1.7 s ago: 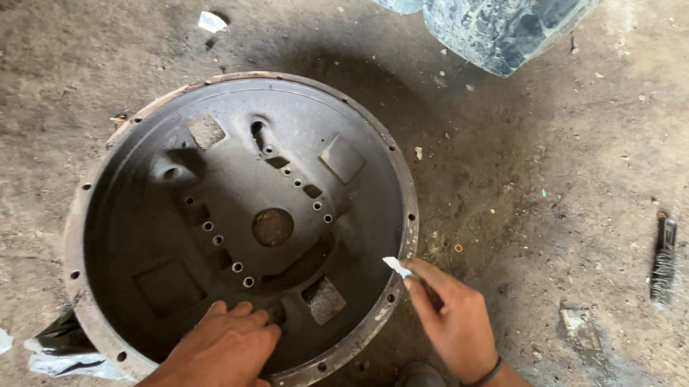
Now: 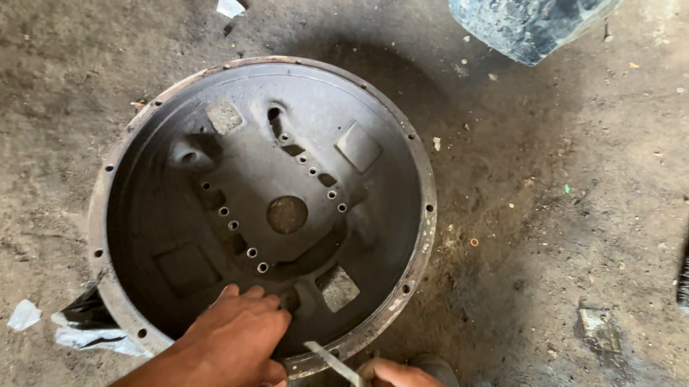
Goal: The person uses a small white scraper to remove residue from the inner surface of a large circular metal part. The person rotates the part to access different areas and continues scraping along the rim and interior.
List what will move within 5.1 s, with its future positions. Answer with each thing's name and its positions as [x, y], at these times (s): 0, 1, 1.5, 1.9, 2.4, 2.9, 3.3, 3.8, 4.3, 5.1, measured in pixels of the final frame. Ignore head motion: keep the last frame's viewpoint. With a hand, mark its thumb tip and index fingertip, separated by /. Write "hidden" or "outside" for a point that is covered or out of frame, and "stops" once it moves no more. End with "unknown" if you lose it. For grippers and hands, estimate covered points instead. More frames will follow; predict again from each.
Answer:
small knife-like scraper with white blade: [353, 376] [411, 305] [406, 336] [417, 327] [470, 268] [460, 293] [467, 266] [435, 304] [455, 275] [449, 259]
left hand: [274, 384]/[269, 339] [268, 357]/[271, 328] [260, 334]/[255, 329] unknown
right hand: outside/[360, 382] [413, 333]/[413, 341] [415, 334]/[422, 336] [421, 342]/[424, 341] [473, 295]/[470, 288] [461, 307]/[460, 322] [469, 272]/[460, 271] [428, 304]/[432, 295] [446, 269]/[454, 264] [429, 241]/[432, 234]

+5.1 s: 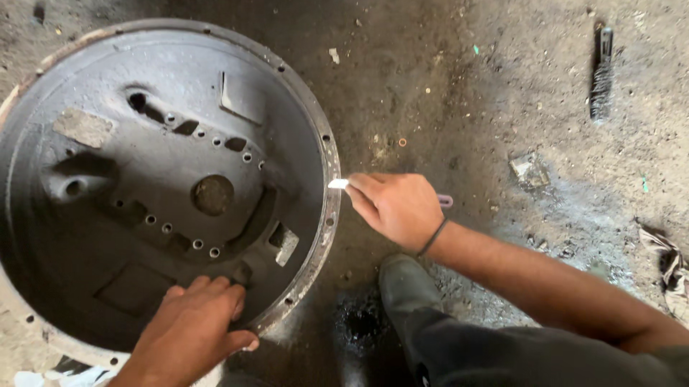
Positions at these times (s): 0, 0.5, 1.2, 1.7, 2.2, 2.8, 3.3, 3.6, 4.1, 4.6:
small knife-like scraper with white blade: [375, 190] [373, 183] [365, 243] [359, 229] [336, 278] [358, 258] [342, 259] [359, 193] [348, 132] [330, 107]
left hand: [252, 349]/[235, 319] [251, 341]/[233, 317] [252, 343]/[238, 311] [250, 347]/[236, 314] [248, 347]/[233, 313] [246, 350]/[232, 313] [248, 349]/[232, 312] [246, 349]/[233, 312] [245, 355]/[234, 314] [242, 361]/[232, 317]
right hand: [347, 182]/[349, 173] [348, 184]/[353, 171] [339, 241]/[337, 228] [338, 261]/[337, 247] [322, 282]/[324, 269] [347, 268]/[352, 257] [324, 275]/[317, 259] [338, 196]/[342, 182] [327, 132]/[334, 122] [300, 109]/[308, 92]

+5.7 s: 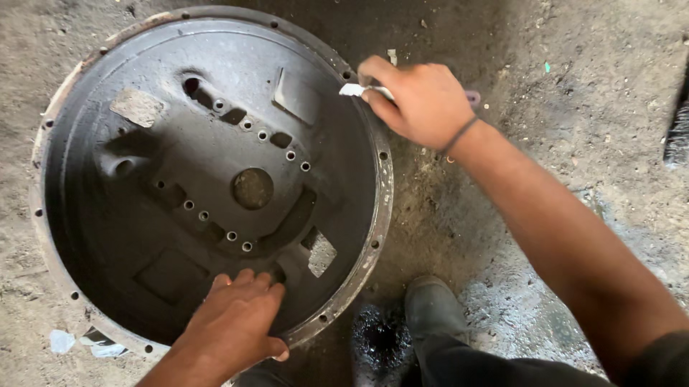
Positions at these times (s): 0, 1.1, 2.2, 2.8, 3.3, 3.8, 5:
small knife-like scraper with white blade: [388, 94] [401, 110] [402, 132] [374, 65] [423, 157] [432, 177] [421, 134]
right hand: [367, 96]/[371, 80] [383, 111]/[383, 99] [383, 138]/[383, 123] [357, 66]/[360, 52] [408, 156]/[405, 141] [408, 172]/[410, 155] [403, 131]/[408, 117]

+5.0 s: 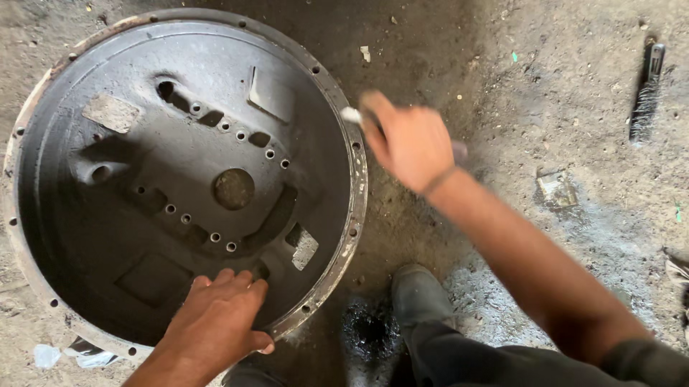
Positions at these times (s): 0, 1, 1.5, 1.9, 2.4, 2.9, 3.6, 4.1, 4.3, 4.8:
small knife-like scraper with white blade: [384, 127] [399, 229] [391, 239] [386, 258] [383, 261] [392, 210] [396, 177] [397, 172] [381, 115] [393, 225]
right hand: [368, 125]/[371, 111] [368, 244]/[371, 228] [365, 251]/[367, 234] [364, 263]/[368, 251] [363, 260]/[360, 236] [371, 220]/[376, 203] [376, 177]/[384, 165] [376, 168]/[381, 153] [355, 114]/[362, 102] [369, 226]/[373, 206]

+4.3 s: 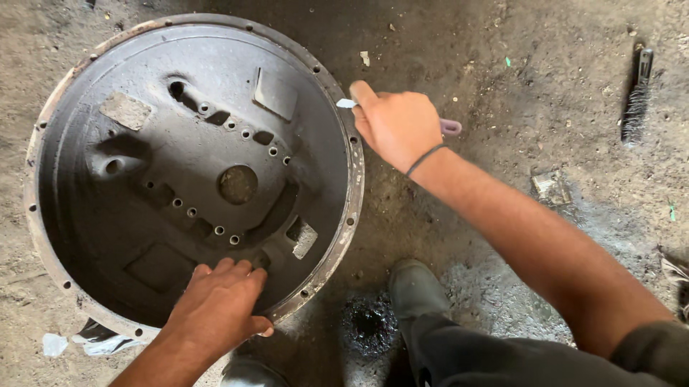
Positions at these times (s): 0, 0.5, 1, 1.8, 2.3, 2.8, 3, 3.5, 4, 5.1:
small knife-like scraper with white blade: [381, 112] [391, 216] [393, 223] [369, 266] [368, 263] [382, 243] [371, 252] [380, 216] [378, 237] [395, 154]
right hand: [356, 111]/[363, 99] [368, 217]/[372, 198] [374, 219]/[377, 203] [339, 286]/[336, 276] [350, 275]/[348, 264] [365, 244]/[367, 231] [353, 259]/[354, 257] [362, 228]/[362, 209] [360, 232]/[358, 215] [376, 152]/[380, 140]

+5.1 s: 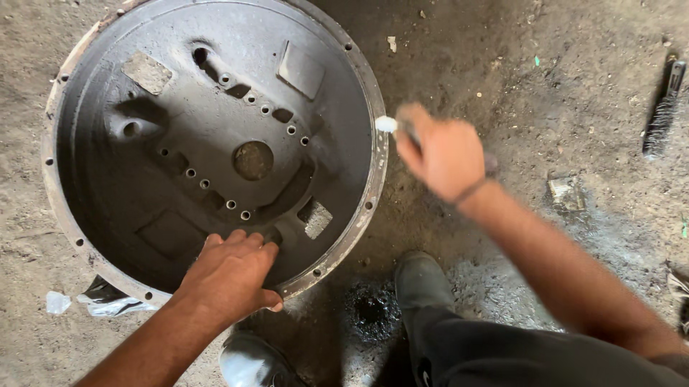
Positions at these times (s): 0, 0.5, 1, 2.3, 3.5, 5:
small knife-like scraper with white blade: [418, 138] [416, 186] [420, 157] [410, 212] [419, 123] [409, 63]
right hand: [398, 134]/[404, 121] [393, 185]/[397, 164] [397, 152]/[406, 138] [384, 216]/[393, 214] [388, 126]/[398, 125] [385, 63]/[392, 62]

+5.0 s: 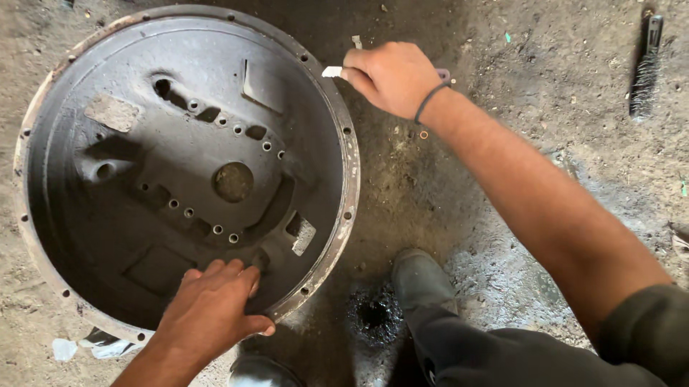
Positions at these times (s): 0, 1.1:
small knife-like scraper with white blade: [370, 73] [378, 260]
right hand: [346, 76]/[353, 74] [356, 271]/[358, 265]

